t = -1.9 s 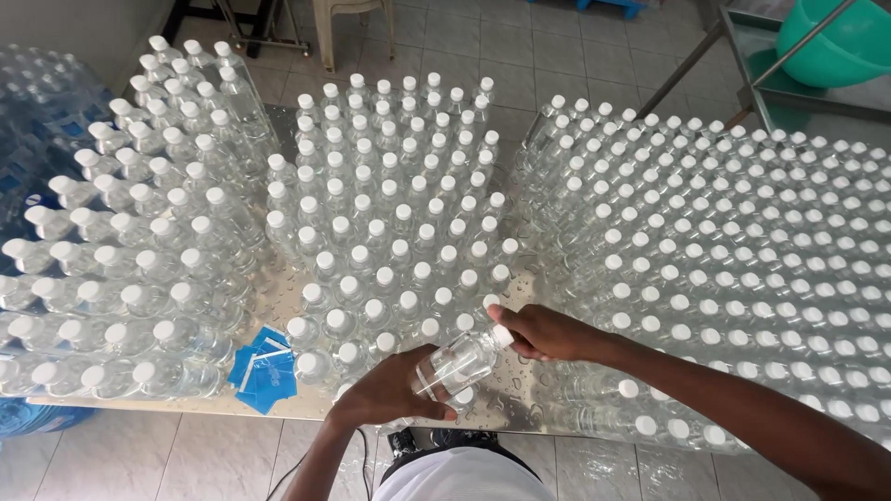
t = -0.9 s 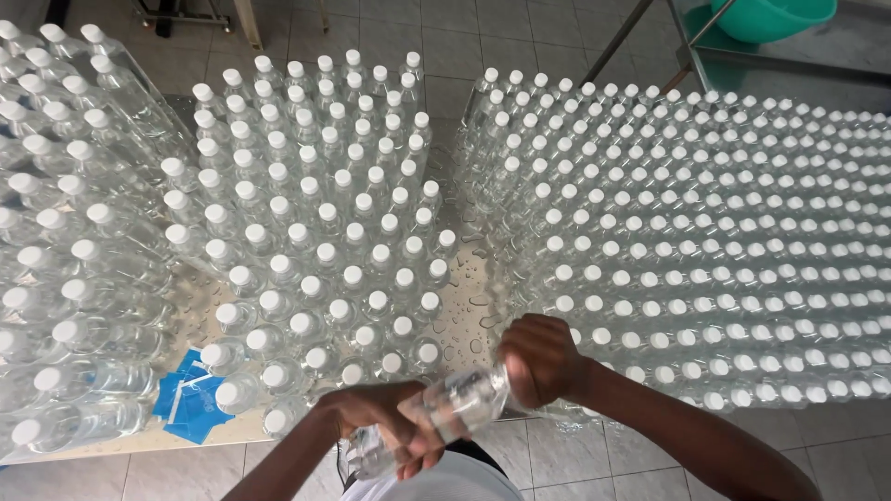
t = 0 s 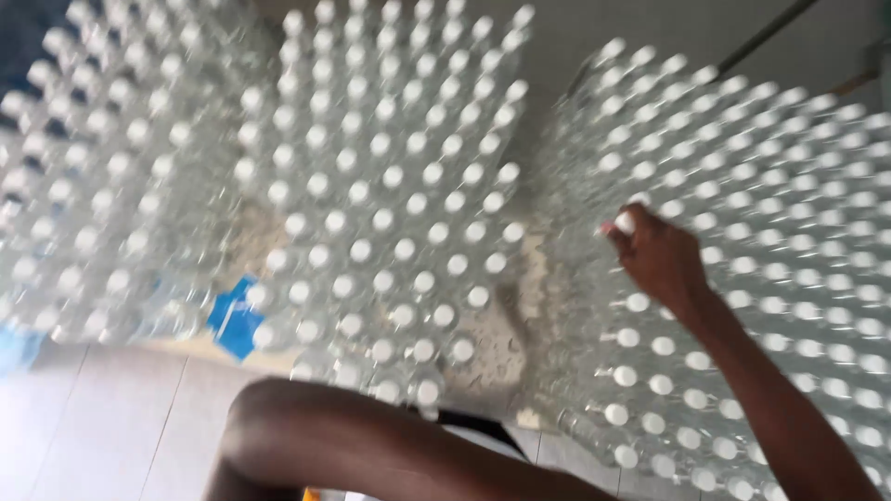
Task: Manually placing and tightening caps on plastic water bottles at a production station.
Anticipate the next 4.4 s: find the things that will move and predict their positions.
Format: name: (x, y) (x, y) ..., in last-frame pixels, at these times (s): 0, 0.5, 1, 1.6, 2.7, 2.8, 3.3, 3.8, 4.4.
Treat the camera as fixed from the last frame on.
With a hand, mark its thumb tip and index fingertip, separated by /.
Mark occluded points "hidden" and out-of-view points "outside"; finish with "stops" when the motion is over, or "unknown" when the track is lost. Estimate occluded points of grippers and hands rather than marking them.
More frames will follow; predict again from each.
clear water bottle with white cap: (601, 259) (581, 233) (587, 228) hidden hidden hidden hidden hidden hidden
clear water bottle with white cap: hidden hidden hidden (511, 270) (328, 347) (327, 346) (342, 335) (357, 385) (378, 411)
right hand: (609, 229)/(624, 217) (584, 200)/(606, 197) (598, 202)/(614, 188) (514, 246)/(521, 225) (452, 309)/(445, 291) (452, 312)/(444, 297) (442, 312)/(433, 303) (423, 360)/(406, 331) (430, 408)/(439, 357)

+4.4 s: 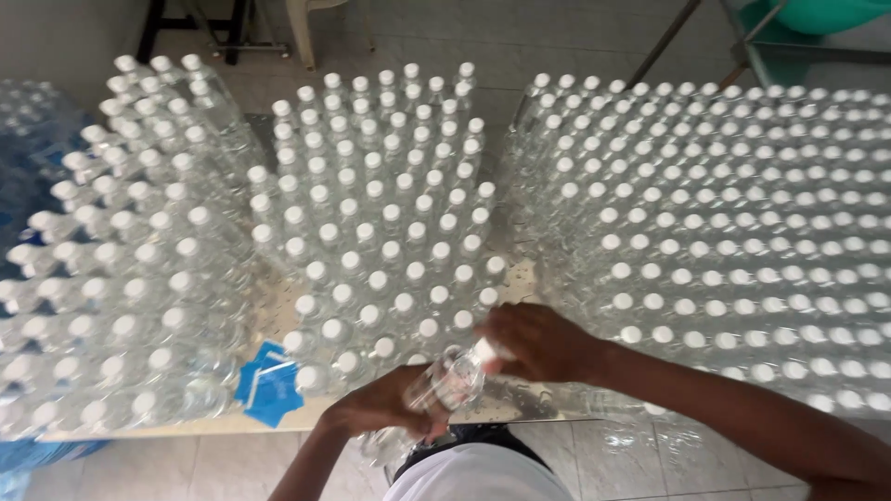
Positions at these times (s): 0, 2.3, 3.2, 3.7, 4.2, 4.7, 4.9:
clear water bottle with white cap: hidden (508, 205) (481, 302) (386, 354) (404, 360) (438, 383) (440, 394)
left hand: (439, 435)/(454, 398) (350, 333)/(333, 283) (511, 343)/(447, 267) (405, 351)/(390, 331) (418, 380)/(405, 341) (446, 428)/(440, 355) (439, 443)/(456, 383)
right hand: (485, 371)/(479, 333) (531, 185)/(526, 176) (485, 276)/(483, 259) (450, 292)/(444, 286) (436, 307)/(420, 284) (466, 329)/(493, 341) (488, 374)/(483, 349)

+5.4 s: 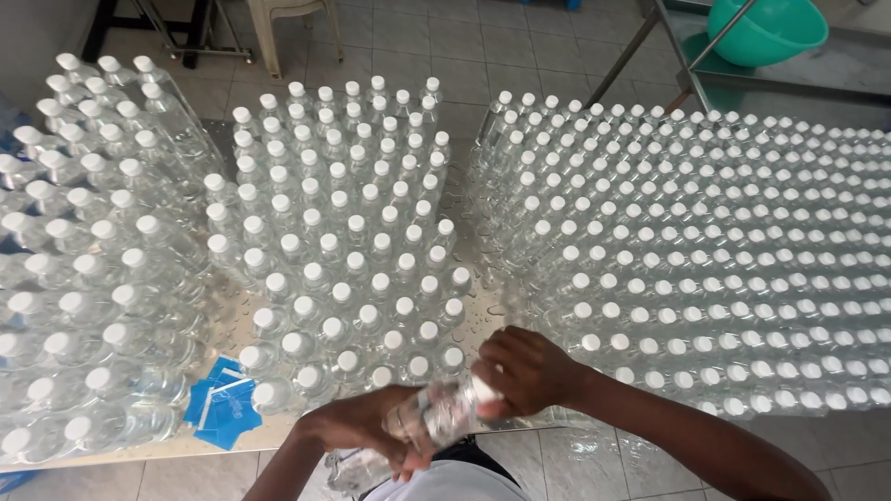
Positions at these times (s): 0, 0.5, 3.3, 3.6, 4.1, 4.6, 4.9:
clear water bottle with white cap: (432, 419) (497, 392) hidden hidden hidden hidden hidden
clear water bottle with white cap: hidden hidden (467, 180) (472, 245) (404, 388) (415, 433) (424, 427)
left hand: (411, 465)/(444, 422) (464, 412)/(494, 351) (383, 393)/(353, 357) (494, 333)/(426, 255) (412, 429)/(407, 349) (406, 483)/(424, 397) (412, 482)/(435, 402)
right hand: (488, 414)/(483, 375) (538, 355)/(526, 372) (466, 148)/(476, 136) (492, 215)/(493, 202) (449, 356)/(463, 343) (474, 416)/(482, 402) (473, 404)/(489, 408)

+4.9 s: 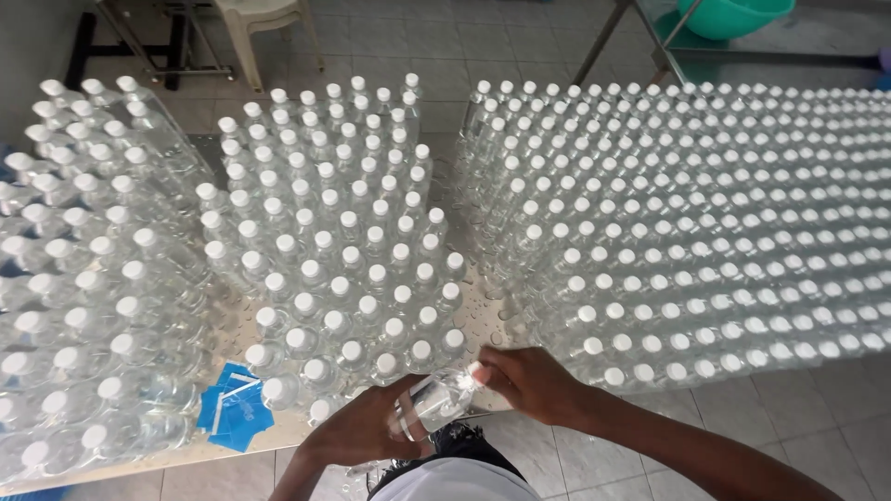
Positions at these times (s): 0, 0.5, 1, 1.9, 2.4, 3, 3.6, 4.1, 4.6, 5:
clear water bottle with white cap: (432, 404) (440, 457) (522, 390) hidden hidden hidden hidden hidden hidden hidden
clear water bottle with white cap: (412, 103) (412, 103) (412, 103) (412, 103) (404, 94) (459, 163) (359, 336) (339, 337) (349, 342) (383, 388)
left hand: (424, 455)/(440, 380) (398, 490)/(450, 450) (481, 408)/(527, 348) (394, 361)/(361, 308) unknown
right hand: (477, 378)/(493, 381) (509, 446)/(503, 426) (553, 358)/(548, 360) (521, 249)/(525, 229) (411, 85)/(397, 73) (459, 136)/(460, 113) (438, 255)/(426, 241) (457, 302)/(450, 295) (427, 322)/(409, 284) (425, 349)/(424, 334)

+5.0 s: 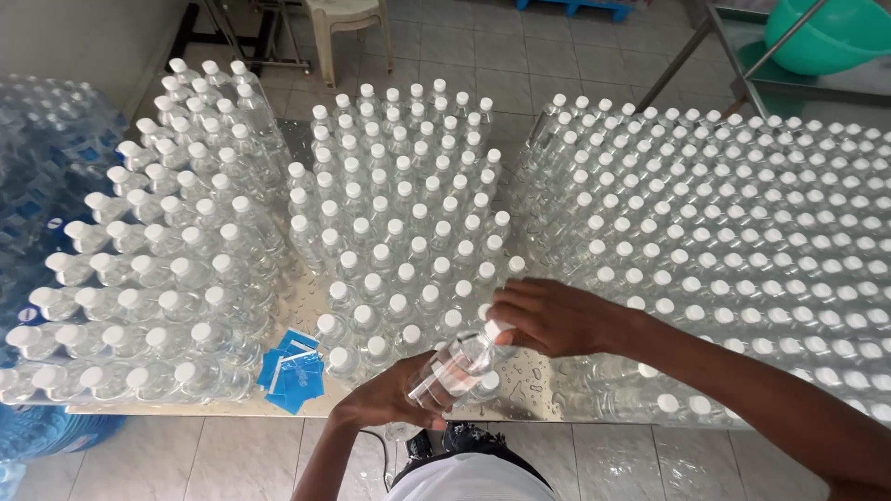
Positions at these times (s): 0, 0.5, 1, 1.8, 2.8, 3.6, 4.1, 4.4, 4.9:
clear water bottle with white cap: (452, 370) (487, 414) (545, 422) (586, 325) hidden hidden hidden hidden hidden
clear water bottle with white cap: (511, 280) (511, 280) (511, 280) (511, 280) (555, 280) (418, 318) (422, 326) (431, 345) (404, 314)
left hand: (446, 423)/(465, 361) (452, 450)/(484, 434) (524, 433)/(559, 402) (504, 337)/(498, 285) (553, 327)/(511, 265) (433, 323)/(429, 314) (435, 366)/(426, 320) (432, 388)/(440, 337) (417, 318)/(426, 309)
right hand: (500, 339)/(500, 324) (542, 422)/(544, 385) (588, 436)/(596, 447) (594, 311)/(600, 301) (554, 270)/(558, 253) (509, 281)/(497, 267) (478, 305)/(464, 263) (477, 319)/(470, 297) (508, 301)/(507, 280)

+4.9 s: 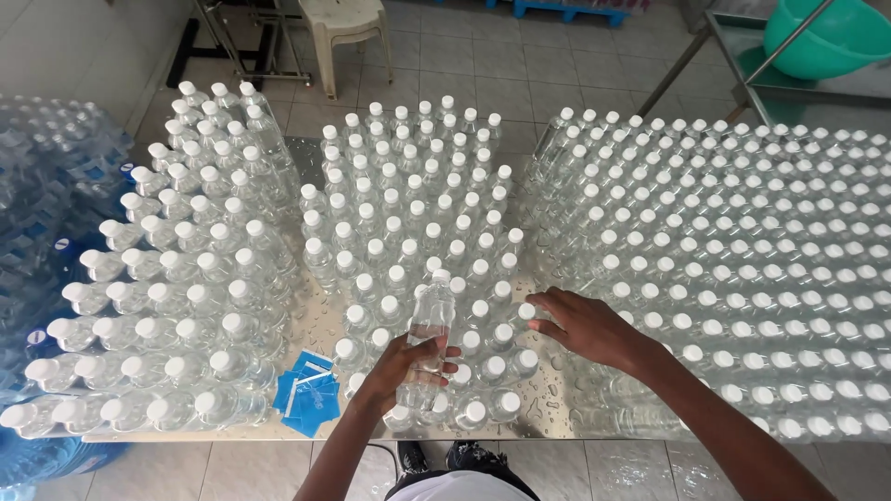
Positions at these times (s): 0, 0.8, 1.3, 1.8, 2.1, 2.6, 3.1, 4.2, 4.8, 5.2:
clear water bottle with white cap: (427, 338) (502, 366) (522, 408) (617, 423) (614, 367) hidden hidden hidden hidden hidden
clear water bottle with white cap: (518, 331) (518, 331) (518, 331) (518, 331) (518, 331) (518, 331) (534, 341) (425, 337) (461, 362) (485, 372)
left hand: (441, 343)/(448, 331) (501, 405)/(502, 370) (506, 437)/(517, 438) (581, 440)/(613, 388) (589, 398)/(590, 327) (506, 371)/(491, 324) (514, 385)/(491, 329) (447, 342)/(436, 326) (465, 405)/(478, 350) (485, 415)/(497, 360)
right hand: (532, 323)/(529, 300) (538, 321)/(572, 347) (593, 382)/(597, 403) (665, 410)/(649, 409) (628, 372)/(629, 355) (591, 345)/(596, 322) (537, 323)/(544, 307) (511, 307)/(505, 303) (515, 333)/(500, 310) (530, 338)/(538, 336)

